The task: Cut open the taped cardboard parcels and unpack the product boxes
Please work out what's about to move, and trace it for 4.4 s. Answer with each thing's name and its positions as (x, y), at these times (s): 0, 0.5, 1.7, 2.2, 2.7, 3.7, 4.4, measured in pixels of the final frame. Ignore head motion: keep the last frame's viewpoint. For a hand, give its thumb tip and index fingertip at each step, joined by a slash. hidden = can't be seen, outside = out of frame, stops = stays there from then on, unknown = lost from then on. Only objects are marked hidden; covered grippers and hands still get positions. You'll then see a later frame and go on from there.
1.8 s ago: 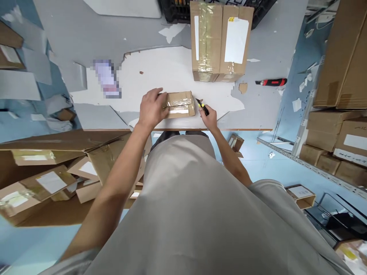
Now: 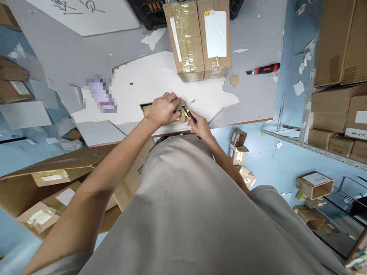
black and yellow utility knife: (189, 115) (194, 120) (190, 119) (193, 122) (167, 127) (154, 124) (153, 128)
left hand: (178, 112)/(182, 103) (179, 114)/(179, 104) (180, 124)/(179, 115) (153, 122)/(143, 109) unknown
right hand: (188, 117)/(184, 112) (194, 123)/(189, 116) (188, 122)/(184, 118) (191, 122)/(189, 121) (167, 129)/(168, 125) (152, 131)/(157, 118) (149, 130)/(156, 127)

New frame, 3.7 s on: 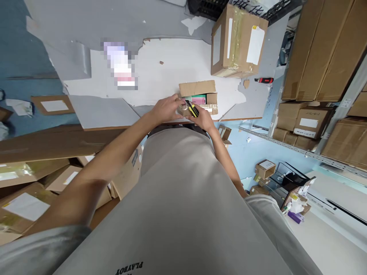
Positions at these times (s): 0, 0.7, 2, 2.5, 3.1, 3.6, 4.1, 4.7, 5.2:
small taped cardboard parcel: (198, 99) (196, 99) hidden (193, 93) (196, 96) (202, 98) (203, 97) (206, 92) (203, 97)
black and yellow utility knife: (192, 108) (190, 112) (187, 116) (186, 111) (234, 106) (227, 94) (228, 100) stops
right hand: (185, 115)/(188, 103) (182, 114)/(184, 112) (188, 121)/(189, 120) (187, 119)/(186, 116) (230, 106)/(229, 104) (227, 99)/(230, 91) (197, 98)/(195, 92) (218, 97)/(215, 91) (212, 102)/(210, 95)

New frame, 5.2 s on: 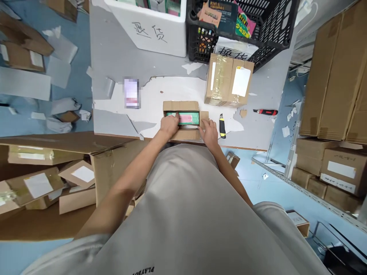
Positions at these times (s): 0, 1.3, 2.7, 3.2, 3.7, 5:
small taped cardboard parcel: (182, 121) (168, 125) stops
green and pink product box: (185, 118) (176, 111) (180, 88) (176, 94) (178, 95) (182, 101)
left hand: (177, 126)/(177, 112) (163, 120)/(169, 100) (174, 119)/(167, 106) (172, 120)/(171, 110) (175, 123)/(167, 110) (172, 123)/(174, 115)
right hand: (200, 126)/(201, 120) (193, 123)/(192, 104) (175, 109)/(189, 92) (175, 113)/(183, 98) (172, 104)/(190, 86) (182, 98)/(200, 82)

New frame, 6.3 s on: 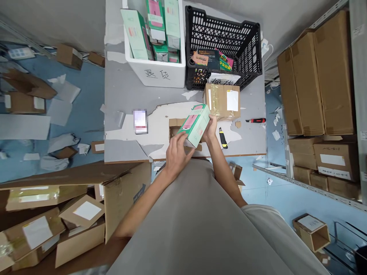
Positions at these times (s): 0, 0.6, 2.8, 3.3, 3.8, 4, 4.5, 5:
small taped cardboard parcel: (180, 131) (180, 131) (186, 132) (193, 144) (209, 170) (220, 198) (241, 250) outside
green and pink product box: (194, 125) (183, 116) (169, 49) stops
left hand: (192, 147)/(186, 134) (180, 105)/(170, 96) (166, 130)/(169, 134) (174, 139)/(175, 145) (189, 153)/(186, 157) (202, 168)/(197, 169) (224, 203)/(217, 200) (250, 252)/(242, 246)
right hand: (210, 110)/(200, 111) (200, 116)/(191, 121) (209, 133)/(208, 134) (201, 140)/(200, 140) unknown

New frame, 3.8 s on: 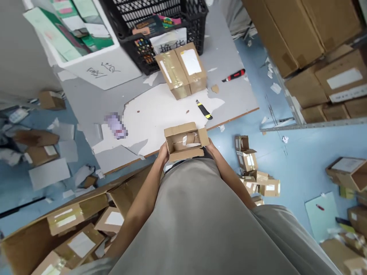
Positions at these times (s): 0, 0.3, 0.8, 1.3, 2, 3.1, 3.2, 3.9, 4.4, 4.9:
small taped cardboard parcel: (185, 142) (204, 165) (247, 208) (294, 239) hidden hidden hidden hidden hidden hidden
cardboard parcel with white label and yellow sticker: (192, 67) (192, 67) (192, 67) (192, 67) (192, 67) (192, 67) (192, 67) (192, 66) (214, 87) (169, 120)
left hand: (171, 136)/(172, 142) (189, 147)/(188, 150) (226, 172)/(220, 172) (273, 209)/(264, 206) (260, 206)/(252, 198) (178, 143)/(180, 137) (175, 135)/(176, 129) (175, 106)/(177, 105) (158, 113)/(161, 111) (153, 132)/(150, 120)

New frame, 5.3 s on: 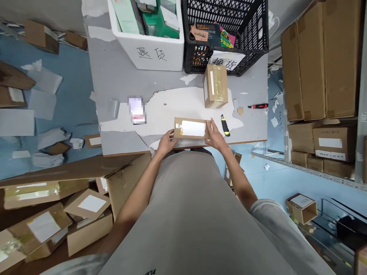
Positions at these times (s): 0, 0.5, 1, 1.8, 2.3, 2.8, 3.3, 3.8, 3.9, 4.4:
cardboard parcel with white label and yellow sticker: (190, 128) (191, 131) (187, 125) (185, 122) (188, 129) (188, 133) (189, 125) stops
left hand: (179, 140)/(176, 129) (178, 142)/(176, 131) (176, 132)/(175, 135) (175, 135)/(172, 133) (169, 131)/(171, 131) (176, 144)/(175, 136) (176, 132)/(176, 133) (177, 141)/(177, 136) (178, 139)/(177, 134) (175, 130)/(174, 128)
right hand: (206, 141)/(205, 121) (202, 140)/(203, 132) (205, 127)/(203, 123) (206, 129)/(204, 128) (209, 124)/(207, 125) (207, 139)/(204, 133) (207, 128)/(205, 128) (207, 134)/(205, 132) (207, 132)/(206, 132) (208, 123)/(208, 123)

